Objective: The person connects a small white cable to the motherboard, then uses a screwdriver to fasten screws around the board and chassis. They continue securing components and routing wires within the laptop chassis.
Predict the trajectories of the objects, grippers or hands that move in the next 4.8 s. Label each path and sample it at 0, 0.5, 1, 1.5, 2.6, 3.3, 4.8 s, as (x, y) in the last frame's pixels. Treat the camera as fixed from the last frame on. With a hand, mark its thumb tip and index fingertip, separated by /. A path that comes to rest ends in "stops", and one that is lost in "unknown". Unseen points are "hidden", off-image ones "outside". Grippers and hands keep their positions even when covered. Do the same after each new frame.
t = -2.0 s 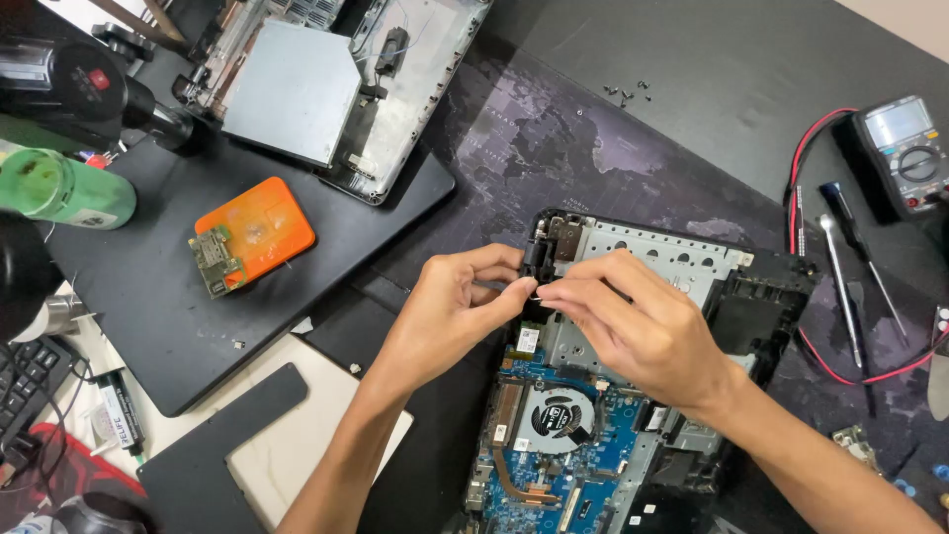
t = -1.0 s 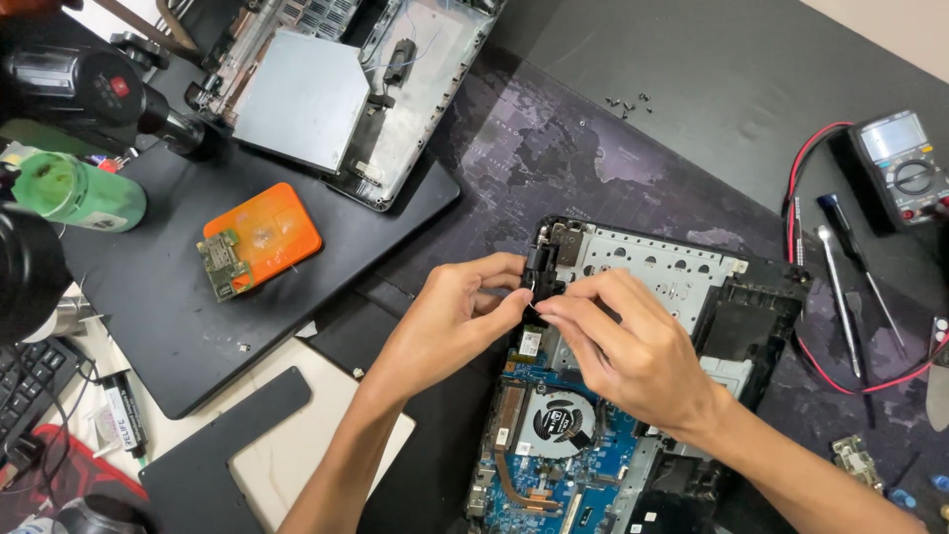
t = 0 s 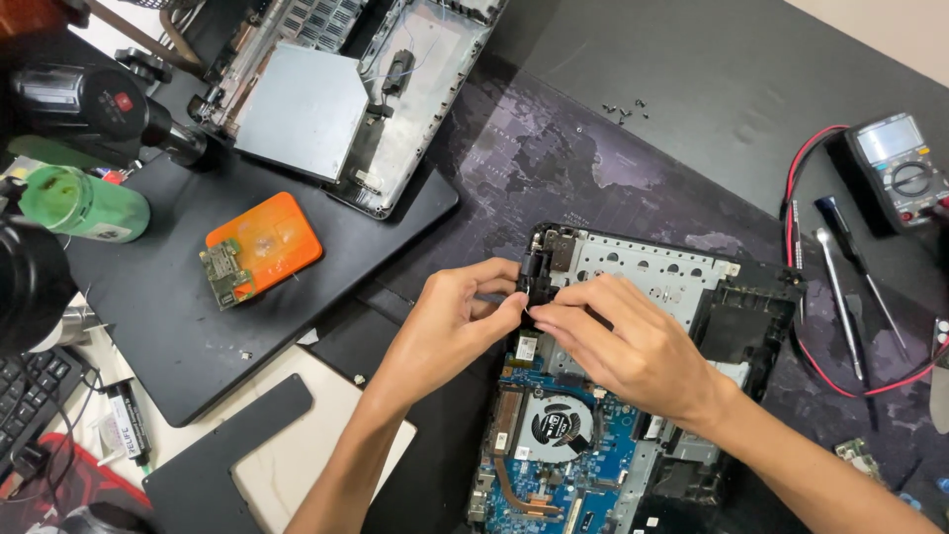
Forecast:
thin white cable: (528, 310) (534, 315) (537, 317) (536, 321) (550, 310) (536, 308) (535, 333)
right hand: (551, 333)/(544, 311) (550, 337)/(560, 325) (544, 353)/(551, 337) (558, 338)/(547, 317) (554, 332)/(553, 314) (545, 327)/(542, 306) (585, 294)/(525, 289)

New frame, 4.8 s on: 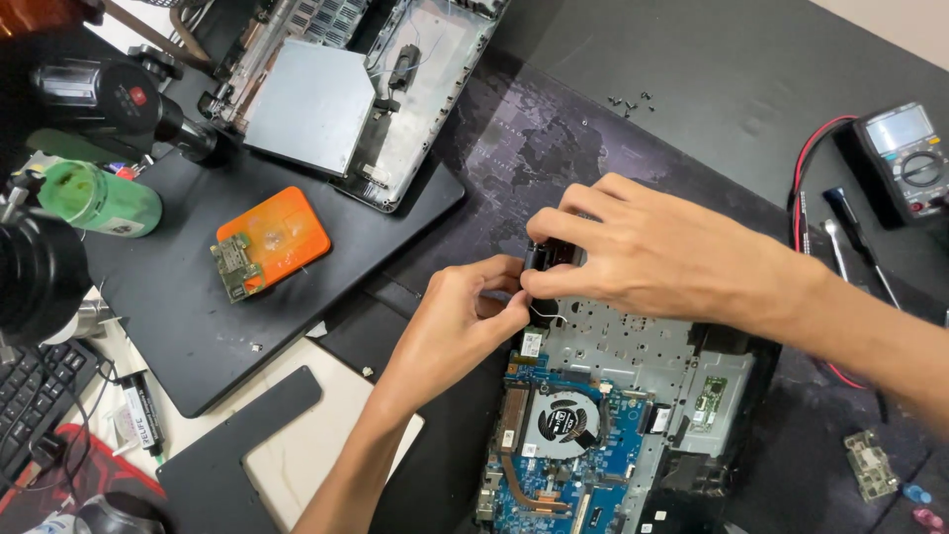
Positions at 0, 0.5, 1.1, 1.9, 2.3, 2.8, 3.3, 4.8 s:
open laptop chassis with blue motherboard: (630, 409) (630, 409) (630, 409) (632, 406) (638, 404) (607, 370) (564, 343) (578, 326)
metal tweezers: (804, 227) (804, 227) (804, 227) (804, 227) (804, 227) (804, 227) (804, 227) (787, 100)
thin white cable: (540, 313) (516, 307) (524, 295) (578, 266) stops
left hand: (525, 299)/(529, 283) (520, 292)/(525, 274) (514, 295)/(530, 273) (529, 320)/(532, 264) (531, 342)/(532, 286) (525, 373)/(507, 296) (488, 281)/(516, 232) (591, 270)/(599, 232)
right hand: (590, 284)/(530, 278) (561, 281)/(535, 277) (568, 286)/(534, 272) (652, 282)/(656, 231) (664, 275)/(673, 244) (677, 253)/(691, 221) (715, 308)/(726, 281) (705, 236)/(713, 215)

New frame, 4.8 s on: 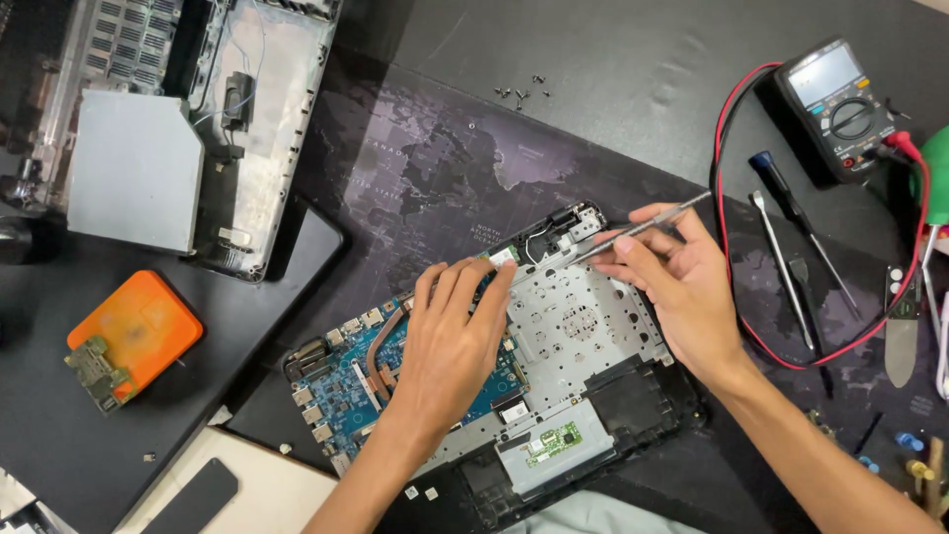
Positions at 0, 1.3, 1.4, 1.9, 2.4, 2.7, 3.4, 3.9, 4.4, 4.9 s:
open laptop chassis with blue motherboard: (491, 380) (485, 408) (487, 407) (488, 403) (490, 399) (490, 397) (485, 394) (481, 399) stops
metal tweezers: (638, 228) (599, 266) (597, 270) (609, 270) (591, 252) (588, 248) (582, 231) (574, 226) (571, 229) (567, 229)
thin white cable: (529, 245) (525, 263) (526, 262) (525, 263) (525, 262) (526, 261) (529, 264) (528, 273) stops
left hand: (503, 305)/(504, 263) (510, 301)/(503, 270) (517, 297)/(505, 273) (512, 282)/(505, 277) (511, 282)/(508, 276) (511, 281)/(508, 274) (493, 275)/(498, 253) (501, 280)/(504, 261) (504, 286)/(504, 265) (508, 290)/(502, 266)
right hand: (625, 245)/(634, 216) (592, 257)/(606, 243) (590, 259)/(604, 245) (597, 271)/(617, 249) (586, 259)/(595, 233) (581, 257)/(588, 232) (583, 254)/(591, 233) (585, 263)/(592, 241) stops

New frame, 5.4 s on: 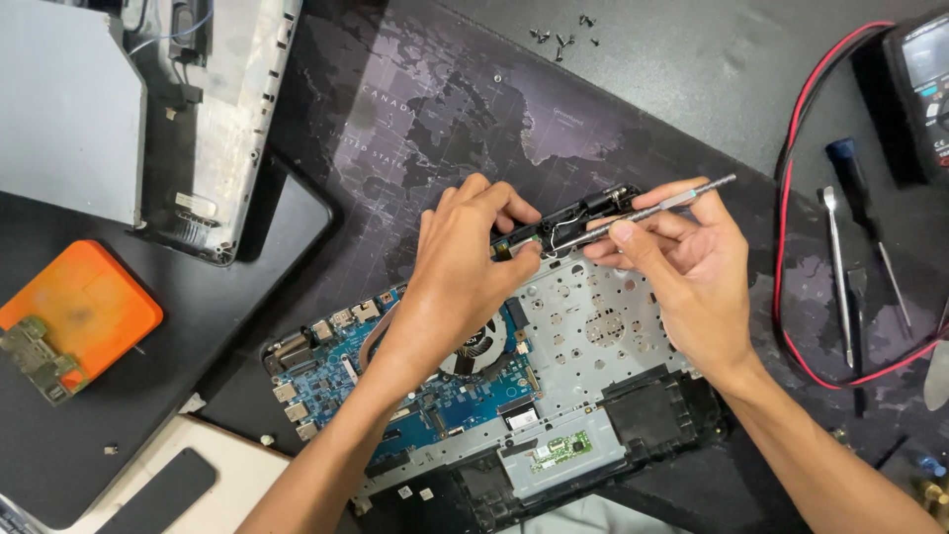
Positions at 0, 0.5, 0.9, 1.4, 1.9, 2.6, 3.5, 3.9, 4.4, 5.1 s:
open laptop chassis with blue motherboard: (495, 387) (496, 388) (497, 382) (497, 381) (493, 377) (486, 377) (485, 377) (484, 367) (482, 389) (488, 407)
metal tweezers: (641, 215) (645, 215) (647, 213) (665, 228) (592, 234) (580, 220) (573, 218) (578, 226) (698, 223) (775, 222)
left hand: (537, 252)/(529, 226) (534, 253)/(531, 227) (536, 251)/(531, 225) (532, 247)/(526, 219) (540, 246)/(529, 218) (541, 252)/(526, 218) (539, 250)/(526, 223) (531, 241)/(522, 215) (518, 266)/(526, 219) (537, 255)/(519, 257)
right hand: (622, 229)/(637, 206) (623, 230)/(638, 206) (625, 227)/(640, 204) (656, 247)/(634, 236) (557, 278)/(572, 262) (557, 257)/(557, 257) (543, 241)/(560, 258) (545, 259)/(548, 263) (671, 233)/(642, 228) (759, 235)/(739, 207)

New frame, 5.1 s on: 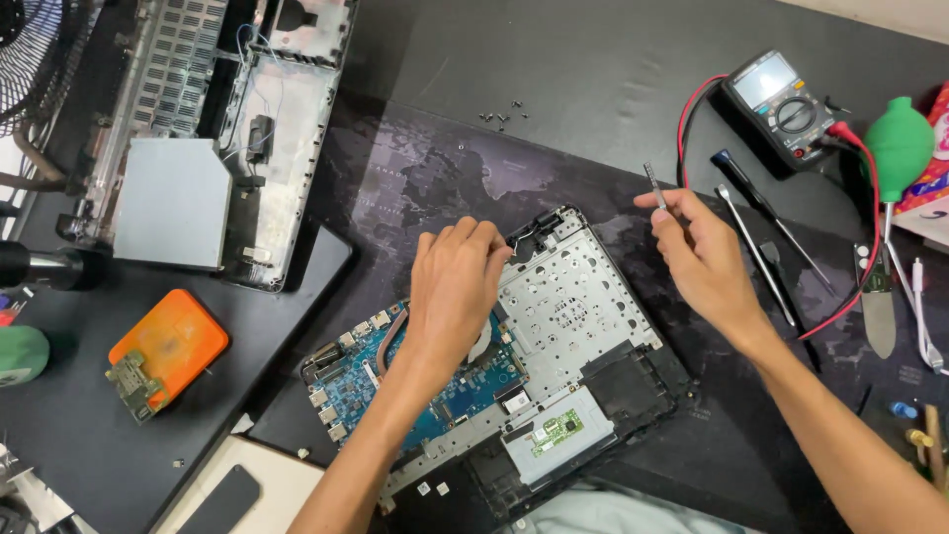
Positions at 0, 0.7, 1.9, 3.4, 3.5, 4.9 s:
metal tweezers: (664, 208) (635, 229) (569, 247) (586, 257) (580, 259) (562, 303)
left hand: (508, 251)/(495, 254) (504, 270)/(497, 260) (502, 291)/(494, 279) (497, 274)/(488, 264) (498, 274)/(489, 264) (477, 250)/(483, 243)
right hand: (657, 217)/(641, 206) (623, 233)/(623, 224) (567, 259)/(566, 245) (583, 266)/(586, 248) (575, 269)/(575, 252) (553, 311)/(550, 298)

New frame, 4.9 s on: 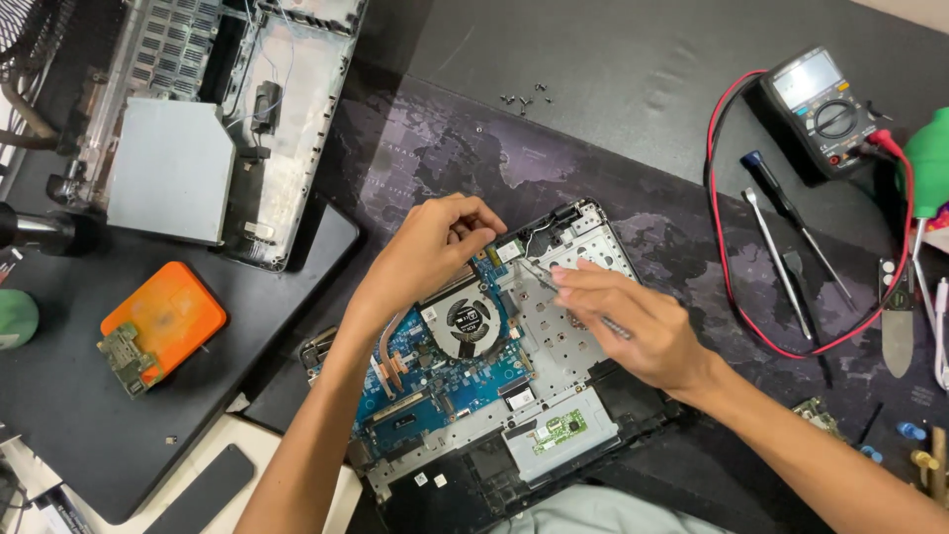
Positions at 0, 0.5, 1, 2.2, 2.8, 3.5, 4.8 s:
metal tweezers: (578, 300) (608, 274) (586, 257) (561, 194) (577, 241) (584, 219) (631, 198)
left hand: (491, 236)/(498, 229) (511, 272)/(505, 245) (500, 268)/(498, 257) (492, 314)/(505, 272) (509, 313)/(511, 259) (502, 317)/(504, 260) (515, 305)/(497, 259)
right hand: (568, 307)/(566, 294) (602, 283)/(605, 271) (586, 268)/(586, 251) (551, 209)/(553, 195) (572, 253)/(575, 240) (578, 231)/(579, 215) (620, 206)/(628, 169)

